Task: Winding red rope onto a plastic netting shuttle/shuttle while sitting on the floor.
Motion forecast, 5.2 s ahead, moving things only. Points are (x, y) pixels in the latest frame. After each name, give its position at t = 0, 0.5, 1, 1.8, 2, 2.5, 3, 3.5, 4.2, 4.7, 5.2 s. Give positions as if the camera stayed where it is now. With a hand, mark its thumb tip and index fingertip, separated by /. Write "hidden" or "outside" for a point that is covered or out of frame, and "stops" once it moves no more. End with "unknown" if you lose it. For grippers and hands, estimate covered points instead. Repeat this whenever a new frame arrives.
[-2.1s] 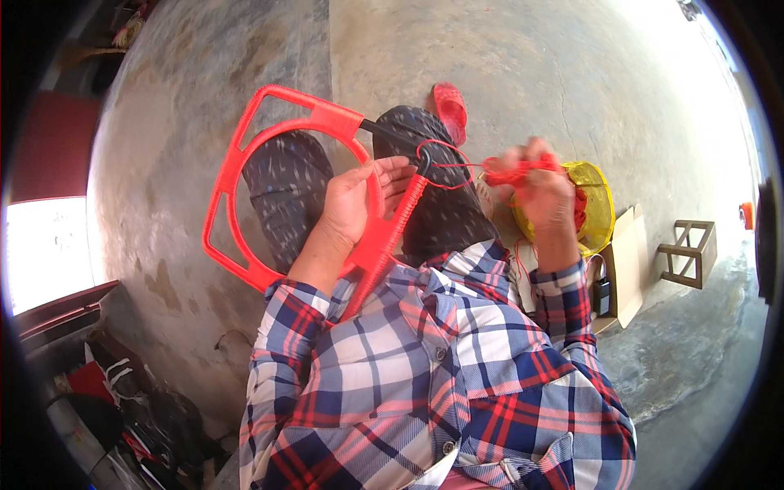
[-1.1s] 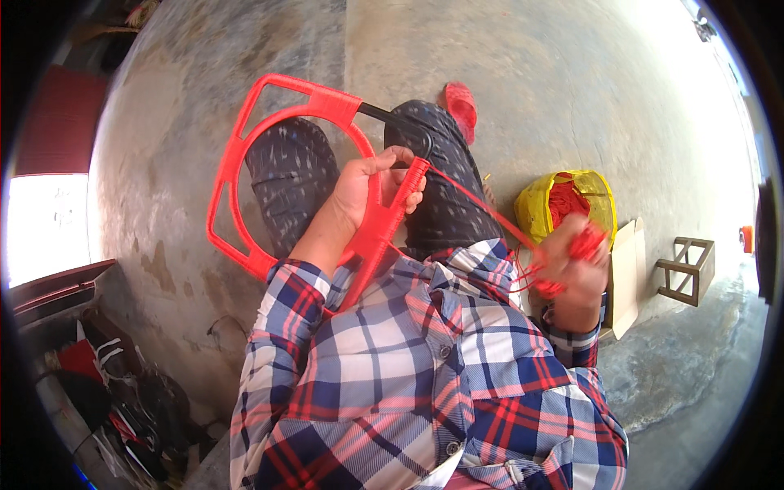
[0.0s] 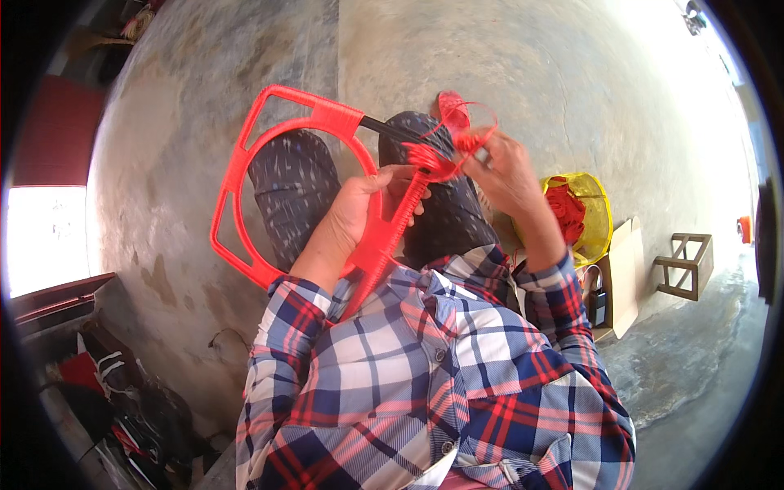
small bundle of red rope: (439, 158) (554, 184) (493, 209) (413, 140) (402, 162) (589, 187) (476, 192) (510, 201) (418, 157) (465, 165) (541, 188)
left hand: (387, 166)/(418, 170) (387, 162)/(418, 169) (380, 163)/(414, 165) (365, 156)/(402, 153) (367, 153)/(409, 148) (387, 164)/(425, 173) (389, 166)/(419, 165) (382, 157)/(418, 169) (389, 159)/(425, 174) (397, 160)/(432, 177) (368, 153)/(409, 162)
right hand: (466, 144)/(467, 133) (554, 161)/(554, 168) (476, 209)/(483, 218) (453, 153)/(455, 137) (437, 180)/(438, 165) (596, 166)/(594, 160) (465, 195)/(464, 180) (508, 198)/(496, 174) (415, 170)/(407, 154) (489, 155)/(494, 146) (542, 163)/(542, 158)

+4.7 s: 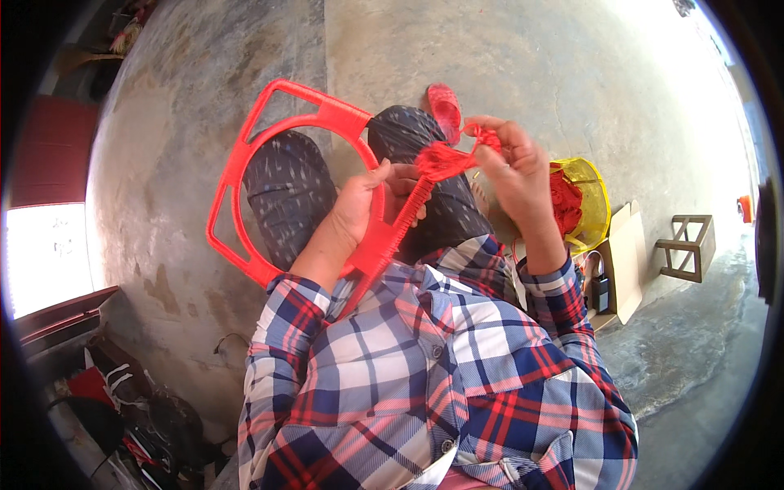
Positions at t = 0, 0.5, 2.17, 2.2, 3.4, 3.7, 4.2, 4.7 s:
small bundle of red rope: (451, 157) (532, 176) (389, 159) (389, 165) (459, 182) (462, 179) (580, 168) (428, 175)
left hand: (384, 156)/(421, 171) (354, 152)/(395, 158) (348, 150)/(379, 147) (348, 150)/(378, 147) (371, 162)/(417, 170) (375, 160)/(413, 163) (375, 157)/(409, 170) (369, 162)/(395, 179)
right hand: (475, 145)/(479, 135) (531, 150)/(532, 145) (433, 158)/(426, 149) (432, 163)/(426, 154) (452, 174)/(453, 167) (450, 191)/(451, 182) (597, 143)/(588, 134) (435, 176)/(415, 125)

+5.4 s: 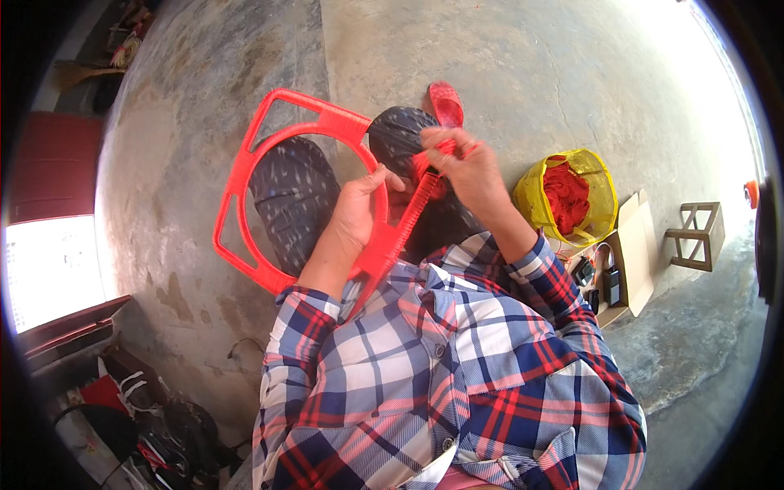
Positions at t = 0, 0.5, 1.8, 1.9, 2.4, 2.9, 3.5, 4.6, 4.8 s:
small bundle of red rope: (434, 162) (453, 166) (490, 196) (494, 179) (401, 162) (404, 163) (398, 175) (452, 205) (446, 207)
left hand: (379, 166)/(394, 185) (377, 166)/(391, 186) (366, 180)/(412, 181) (359, 176)/(408, 179) (347, 173)/(381, 167) (349, 175)/(381, 172) (354, 175)/(398, 174) (382, 182)/(414, 181) (383, 174)/(414, 180)
right hand: (424, 150)/(422, 138) (473, 174)/(471, 170) (470, 199)/(482, 210) (487, 172)/(488, 181) (423, 194)/(399, 182) (434, 179)/(432, 175) (415, 197)/(418, 185) (447, 192)/(445, 197) (448, 210)/(456, 209)

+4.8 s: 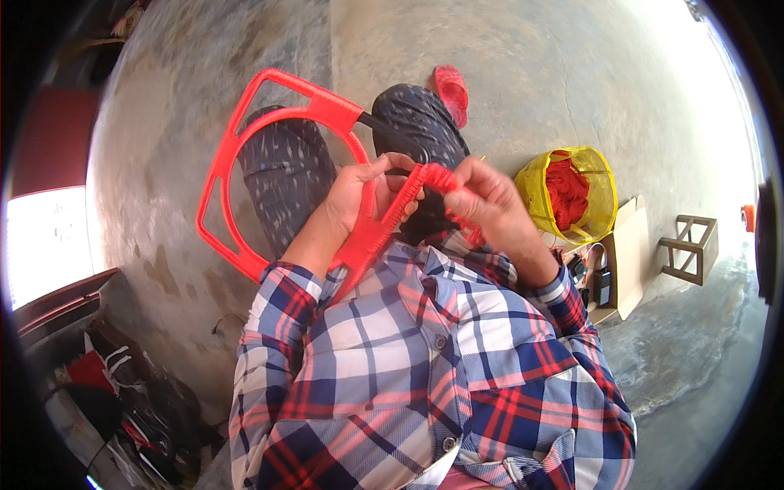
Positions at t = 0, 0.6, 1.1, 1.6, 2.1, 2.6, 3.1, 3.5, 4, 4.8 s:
small bundle of red rope: (448, 191) (480, 204) (434, 184) (429, 162) (555, 161) (487, 184) (444, 168) (429, 175) (447, 185) (449, 168)
left hand: (383, 152)/(415, 161) (377, 147)/(408, 153) (394, 175)/(396, 166) (372, 154)/(384, 156) (386, 161)/(425, 170) (368, 158)/(415, 158) (367, 141)/(383, 170) (370, 142)/(367, 173) (364, 132)/(365, 164) (382, 144)/(412, 148)
right hand: (450, 195)/(458, 194) (494, 216)/(477, 195) (438, 154)/(440, 125) (449, 168)/(456, 156) (559, 130)/(553, 133) (466, 180)/(472, 190) (423, 160)/(422, 172) (405, 176)/(408, 183) (432, 158)/(419, 165) (436, 144)/(435, 157)

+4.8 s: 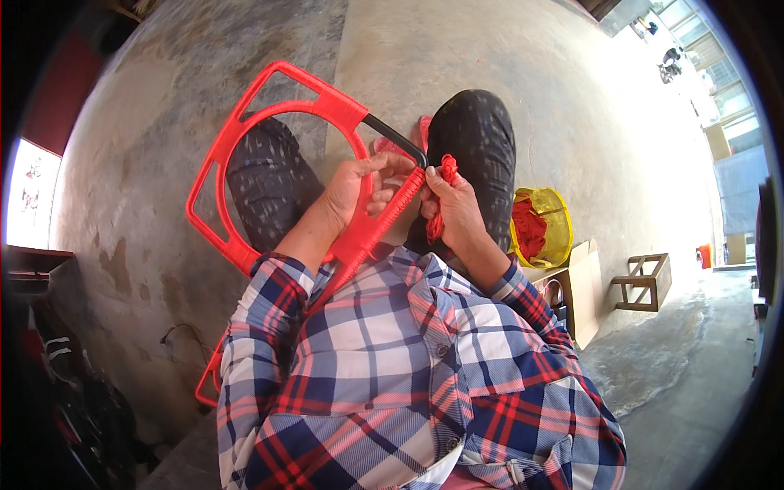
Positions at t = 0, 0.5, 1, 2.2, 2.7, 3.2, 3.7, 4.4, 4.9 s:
red plastic frame with black corner bar: (304, 186) (301, 180) (329, 151) (403, 152) (419, 153) (408, 161) (408, 160) (409, 158) (407, 143)
small bundle of red rope: (442, 190) (442, 193) (497, 200) (479, 211) (434, 156) (421, 173) (453, 211) (446, 288) (478, 281)
left hand: (386, 157)/(411, 166) (382, 144)/(404, 163) (403, 121)/(394, 139) (405, 151)/(393, 146) (430, 145)/(429, 136) (421, 175)/(420, 167) (424, 189)/(424, 181) (425, 186)/(426, 179) (426, 156)/(416, 145)
right hand: (433, 166)/(431, 178) (428, 172)/(426, 181) (492, 175)/(489, 181) (490, 186)/(461, 200) (467, 176)/(442, 210) (432, 183)/(433, 174) (477, 197)/(475, 199) (440, 236)/(429, 264) (489, 284)/(468, 275)

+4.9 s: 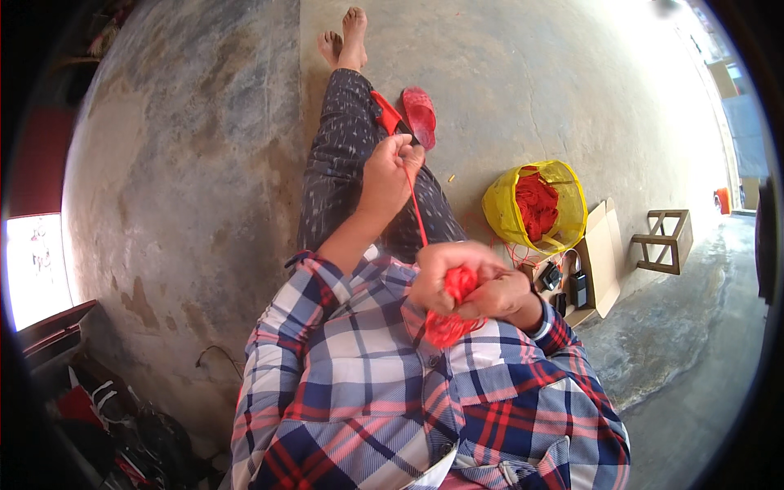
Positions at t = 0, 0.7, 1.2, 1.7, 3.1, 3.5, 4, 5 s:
red plastic frame with black corner bar: (397, 137) (401, 156) (398, 155) (396, 143) (391, 140) (398, 154) (402, 154) (402, 159)
small bundle of red rope: (453, 306) (420, 163) (513, 223) (433, 195) (518, 267) (425, 176) (515, 146) (411, 158)
left hand: (418, 148)/(408, 137) (411, 142)/(412, 153) (414, 160)/(411, 163) (436, 175)/(436, 168) (424, 161)/(417, 154) (408, 154)/(407, 163) (411, 142)/(414, 155) (411, 153)/(422, 142)
right hand: (463, 311)/(445, 299) (428, 176)/(432, 155) (519, 204)/(505, 209) (451, 182)/(432, 195) (514, 256)/(492, 247) (423, 173)/(421, 159) (535, 136)/(521, 134) (458, 173)/(439, 194)

